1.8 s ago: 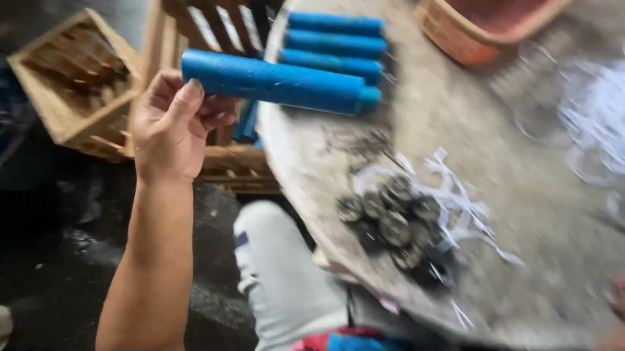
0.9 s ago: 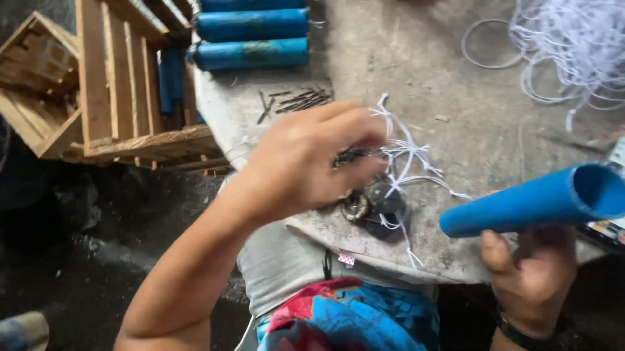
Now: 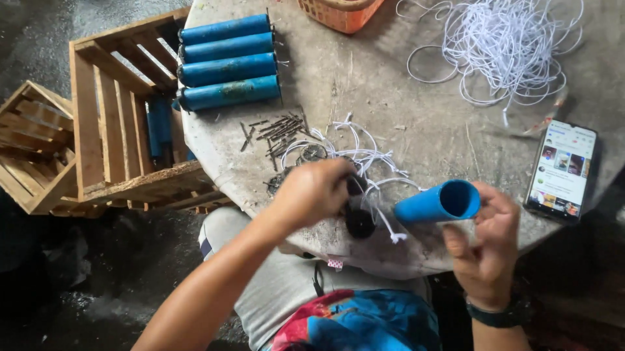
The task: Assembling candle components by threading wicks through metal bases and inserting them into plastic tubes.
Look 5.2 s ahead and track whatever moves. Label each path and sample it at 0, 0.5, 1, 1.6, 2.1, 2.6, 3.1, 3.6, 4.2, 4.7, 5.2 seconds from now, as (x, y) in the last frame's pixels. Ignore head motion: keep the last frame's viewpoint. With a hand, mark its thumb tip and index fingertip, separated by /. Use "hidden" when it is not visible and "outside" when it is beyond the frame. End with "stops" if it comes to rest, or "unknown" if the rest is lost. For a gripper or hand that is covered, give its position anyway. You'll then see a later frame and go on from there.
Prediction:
round dark base with white wick: (353, 184) (339, 172) (423, 70) (372, 14) (333, 56) (470, 224) (477, 208) (462, 205) (458, 205) (456, 212) (568, 149)
left hand: (341, 183)/(352, 177) (331, 161)/(345, 155) (386, 43)/(423, 32) (344, 13)/outside (317, 44)/(347, 18) (446, 181)/(501, 193) (483, 186)/(486, 193) (467, 179)/(475, 194) (456, 179)/(473, 185) (453, 177)/(480, 188) (474, 136)/(517, 145)
right hand: (448, 230)/(473, 189) (514, 193)/(523, 155) (417, 143)/(425, 143) (497, 142)/(488, 140) (510, 159)/(509, 151) (497, 260)/(497, 260) (435, 238)/(439, 238) (431, 231)/(434, 229) (428, 226)/(433, 226) (450, 243)/(453, 241) (493, 209)/(513, 199)

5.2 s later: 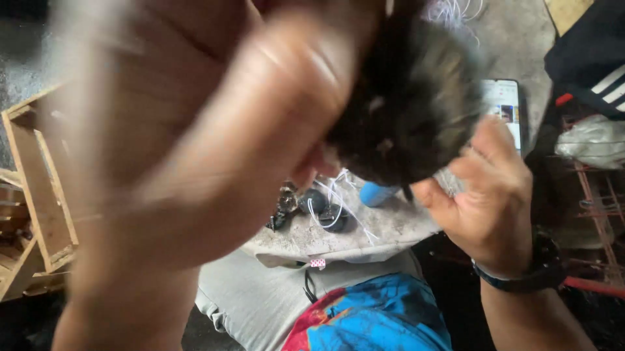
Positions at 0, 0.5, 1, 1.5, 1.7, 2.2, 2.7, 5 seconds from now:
blue plastic tube: (379, 192) (379, 192) (382, 187) (384, 186) (379, 181) (415, 157) (444, 127) hidden
round dark base with white wick: (408, 102) (381, 127) (404, 166) (408, 170) (403, 166) (473, 125) (470, 69) hidden
left hand: (337, 110)/(371, 109) (363, 97)/(386, 96) (405, 141)/(410, 143) (411, 198)/(418, 137) (403, 184)/(420, 142) (374, 181)/(358, 114) (332, 211)/(359, 195) (182, 135)/(197, 133)
right hand: (414, 172)/(431, 159) (412, 184)/(421, 153) (397, 193)/(429, 139) (403, 196)/(431, 143) (403, 190)/(431, 149) (444, 161)/(481, 118) (481, 90)/(453, 84) unknown

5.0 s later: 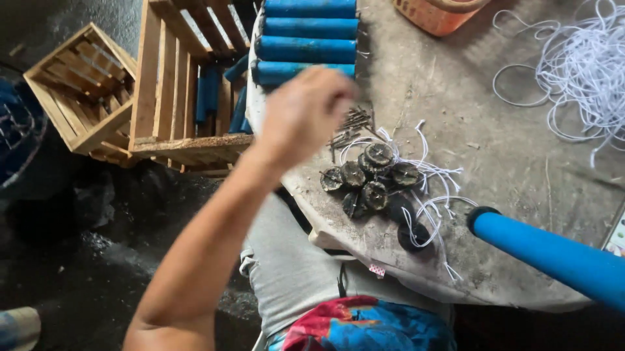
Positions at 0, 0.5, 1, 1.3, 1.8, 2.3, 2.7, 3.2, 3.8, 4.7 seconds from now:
blue plastic tube: hidden hidden (524, 238) (529, 240) (529, 240) (537, 249) (554, 248) (567, 248) (572, 245) (529, 244)
round dark base with white wick: hidden hidden (464, 219) (480, 219) (493, 213) hidden hidden hidden hidden hidden
thin metal pin: hidden (327, 142) (310, 144) (326, 142) (550, 249) (573, 245) (580, 240) hidden hidden hidden
left hand: (348, 95)/(359, 99) (307, 151)/(309, 156) (281, 149)/(290, 146) (305, 152)/(305, 151) (494, 248)/(511, 251) (538, 245)/(518, 256) (567, 260)/(541, 266) (564, 250)/(539, 259) (557, 232)/(538, 241) (527, 262)/(506, 287)

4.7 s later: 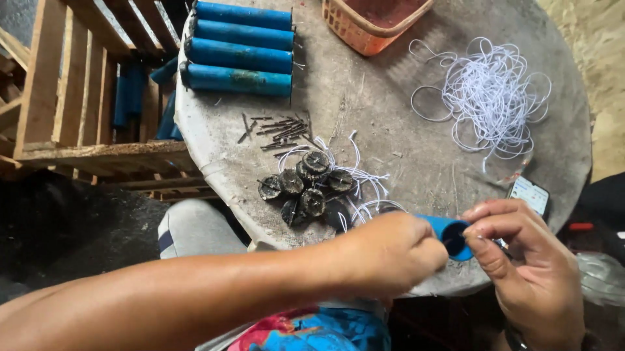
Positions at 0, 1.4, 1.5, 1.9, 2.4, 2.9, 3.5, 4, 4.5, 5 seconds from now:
blue plastic tube: (439, 234) (444, 214) (445, 213) (440, 207) (448, 202) (450, 204) (459, 204) (467, 203) (468, 197) (458, 195)
round dark base with white wick: hidden (384, 208) (386, 209) (392, 206) (404, 197) (415, 194) (423, 195) (429, 194) (437, 192) (428, 189)
thin metal pin: hidden hidden hidden hidden (461, 217) (458, 221) (468, 217) (477, 215) (468, 206) (460, 203)
left hand: (437, 249)/(422, 273) (461, 238)/(453, 259) (458, 237)/(452, 257) (463, 235)/(456, 249) (456, 239)/(445, 245) (453, 243)/(424, 256) (460, 241)/(434, 254) (468, 240)/(438, 251) (460, 229)/(428, 240) (462, 231)/(427, 245)
right hand: (472, 237)/(472, 240) (484, 210)/(487, 211) (486, 213)/(487, 210) (489, 203)/(495, 205) (466, 221)/(494, 204) (466, 229)/(486, 203) (477, 229)/(501, 209) (483, 229)/(534, 184) (484, 222)/(491, 173) (473, 216)/(486, 176)

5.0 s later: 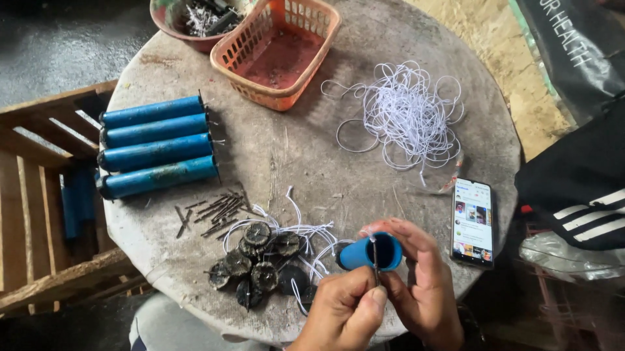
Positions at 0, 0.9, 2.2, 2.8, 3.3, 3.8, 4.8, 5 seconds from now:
blue plastic tube: (369, 253) (373, 281) (398, 320) (393, 321) (390, 312) (361, 348) (423, 300) (413, 287)
round dark base with white wick: (341, 255) hidden hidden hidden (325, 302) (329, 319) (315, 297) (306, 312)
thin metal pin: (376, 258) (384, 285) (419, 340) (421, 343) (417, 323) outside (496, 318) (519, 309)
left hand: (382, 291)/(358, 311) (398, 330)/(369, 316) outside/(414, 282) outside/(422, 290) outside/(411, 285) outside outside/(279, 313) outside/(294, 295)
right hand: (386, 275)/(392, 224) (388, 350)/(401, 266) (422, 300)/(430, 299) (429, 311)/(427, 306) (433, 321)/(431, 325) outside/(375, 323) (483, 333)/(482, 279) (473, 308)/(455, 264)

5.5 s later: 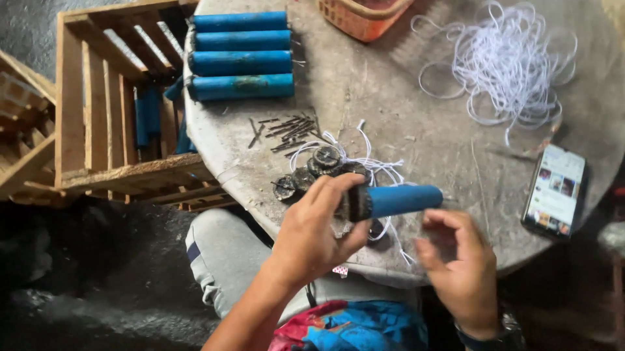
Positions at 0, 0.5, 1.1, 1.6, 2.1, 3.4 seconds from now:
blue plastic tube: (400, 199) (408, 205) (408, 201) (431, 214) (433, 213) hidden
round dark base with white wick: (357, 203) (348, 208) (368, 199) (430, 212) (433, 210) (440, 183)
left hand: (365, 222)/(360, 178) (355, 224)/(351, 185) (370, 235)/(349, 174) (410, 227)/(412, 186) (404, 217)/(411, 191) (413, 190)/(411, 175)
right hand: (419, 239)/(429, 216) (369, 221)/(363, 197) (377, 219)/(390, 191) (425, 241)/(428, 187) (433, 239)/(430, 190) (438, 208)/(431, 166)

